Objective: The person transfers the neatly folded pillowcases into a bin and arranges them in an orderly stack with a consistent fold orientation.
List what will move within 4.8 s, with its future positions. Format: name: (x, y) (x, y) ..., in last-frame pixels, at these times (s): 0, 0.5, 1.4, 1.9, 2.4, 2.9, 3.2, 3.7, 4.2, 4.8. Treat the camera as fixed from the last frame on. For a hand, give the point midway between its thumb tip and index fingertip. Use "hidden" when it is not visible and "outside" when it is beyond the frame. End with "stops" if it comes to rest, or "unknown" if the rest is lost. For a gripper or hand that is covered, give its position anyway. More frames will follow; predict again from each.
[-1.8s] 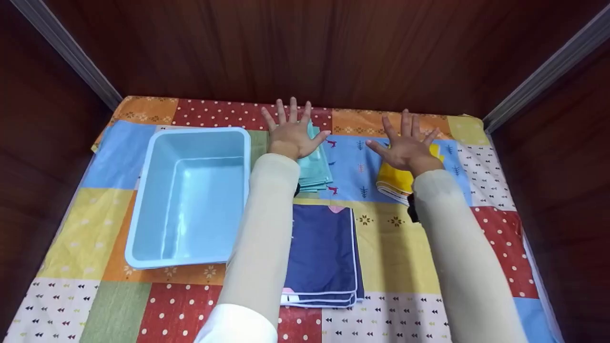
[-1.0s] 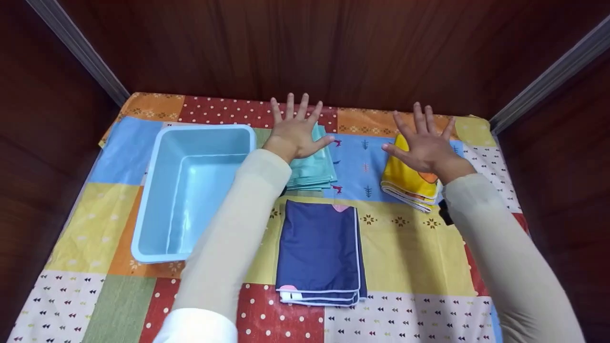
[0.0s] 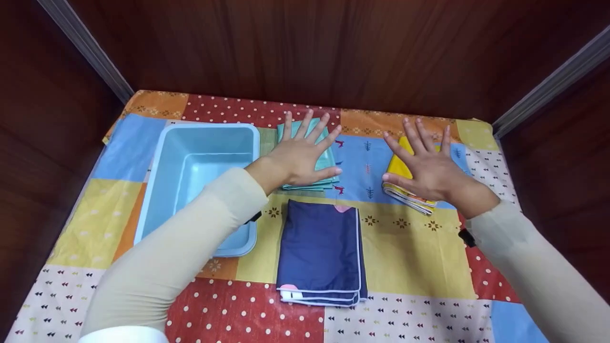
left hand: (346, 146) (334, 159) (346, 198) (340, 204) (330, 211) (313, 218) (301, 219) (298, 221) (301, 220) (305, 222)
right hand: (390, 151) (385, 166) (370, 199) (365, 210) (362, 220) (358, 222) (356, 224) (362, 226) (359, 227) (352, 229)

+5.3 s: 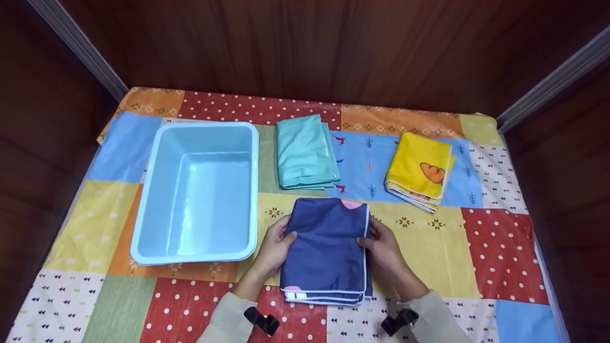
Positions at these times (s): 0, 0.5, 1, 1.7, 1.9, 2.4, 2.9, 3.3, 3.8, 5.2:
folded navy blue pillowcase: (326, 250) (324, 246) (324, 246) (324, 246) (324, 246) (325, 246) (326, 244) (329, 242) (330, 239) (334, 236)
right hand: (363, 226) (360, 217) (348, 239) (350, 239) (351, 238) (352, 237) (353, 236) (356, 231) (357, 228) (362, 219)

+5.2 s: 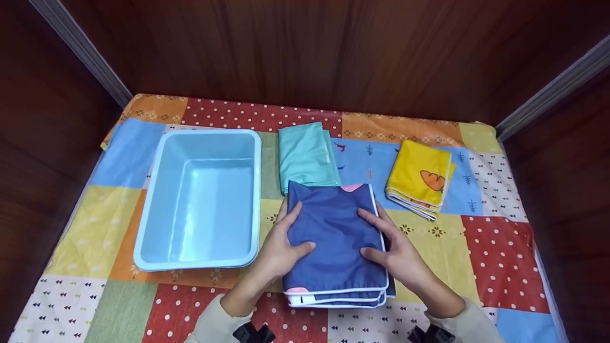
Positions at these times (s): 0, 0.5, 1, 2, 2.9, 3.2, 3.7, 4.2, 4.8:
folded navy blue pillowcase: (335, 243) (329, 234) (323, 224) (295, 207) (256, 197) (242, 194) (223, 193) (208, 193) (201, 192)
left hand: (311, 219) (304, 208) (298, 197) (269, 181) (232, 172) (221, 167) (206, 166) (193, 167) (184, 169)
right hand: (363, 227) (359, 217) (354, 205) (327, 188) (290, 175) (278, 171) (260, 170) (246, 172) (236, 175)

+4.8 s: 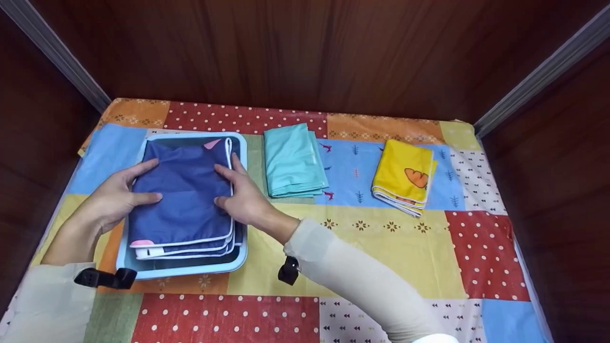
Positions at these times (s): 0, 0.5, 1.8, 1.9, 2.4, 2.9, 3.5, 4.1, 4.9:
folded navy blue pillowcase: (186, 197) (184, 199) (197, 210) stops
left hand: (168, 175) (164, 177) (207, 167) (214, 168) (230, 163) (253, 155) (284, 147) (317, 141) (367, 139)
right hand: (222, 178) (218, 183) (233, 171) (237, 169) (263, 164) (287, 159) (326, 155) (367, 146) (401, 143)

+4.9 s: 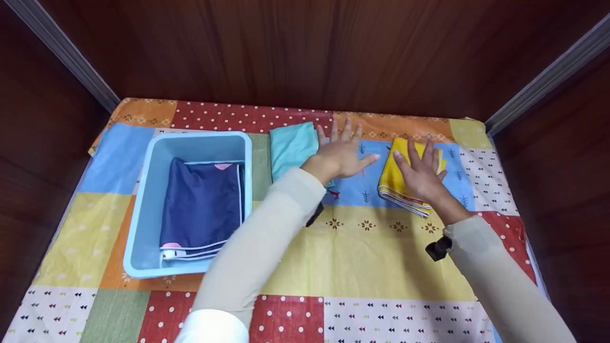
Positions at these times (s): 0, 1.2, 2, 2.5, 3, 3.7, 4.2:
folded yellow pillowcase: (410, 176) (410, 176) (413, 176) (404, 196) stops
left hand: (374, 138) (403, 182) (397, 186) (388, 186) (387, 189) (388, 185) (391, 196)
right hand: (408, 142) (440, 168) (440, 180) (431, 191) (426, 197) (434, 187) (416, 197)

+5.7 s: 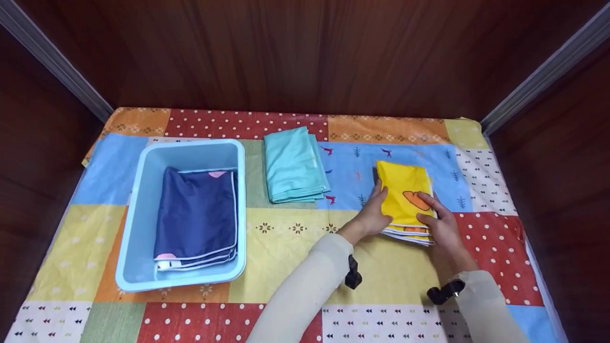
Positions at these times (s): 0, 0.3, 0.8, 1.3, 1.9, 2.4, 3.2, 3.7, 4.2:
folded yellow pillowcase: (405, 200) (406, 200) (411, 199) (413, 199) (412, 198) (406, 197) (398, 198) (394, 198) (389, 200)
left hand: (393, 199) (394, 200) (398, 199) (401, 199) (399, 200) (394, 202) (385, 203) (381, 204) (375, 205)

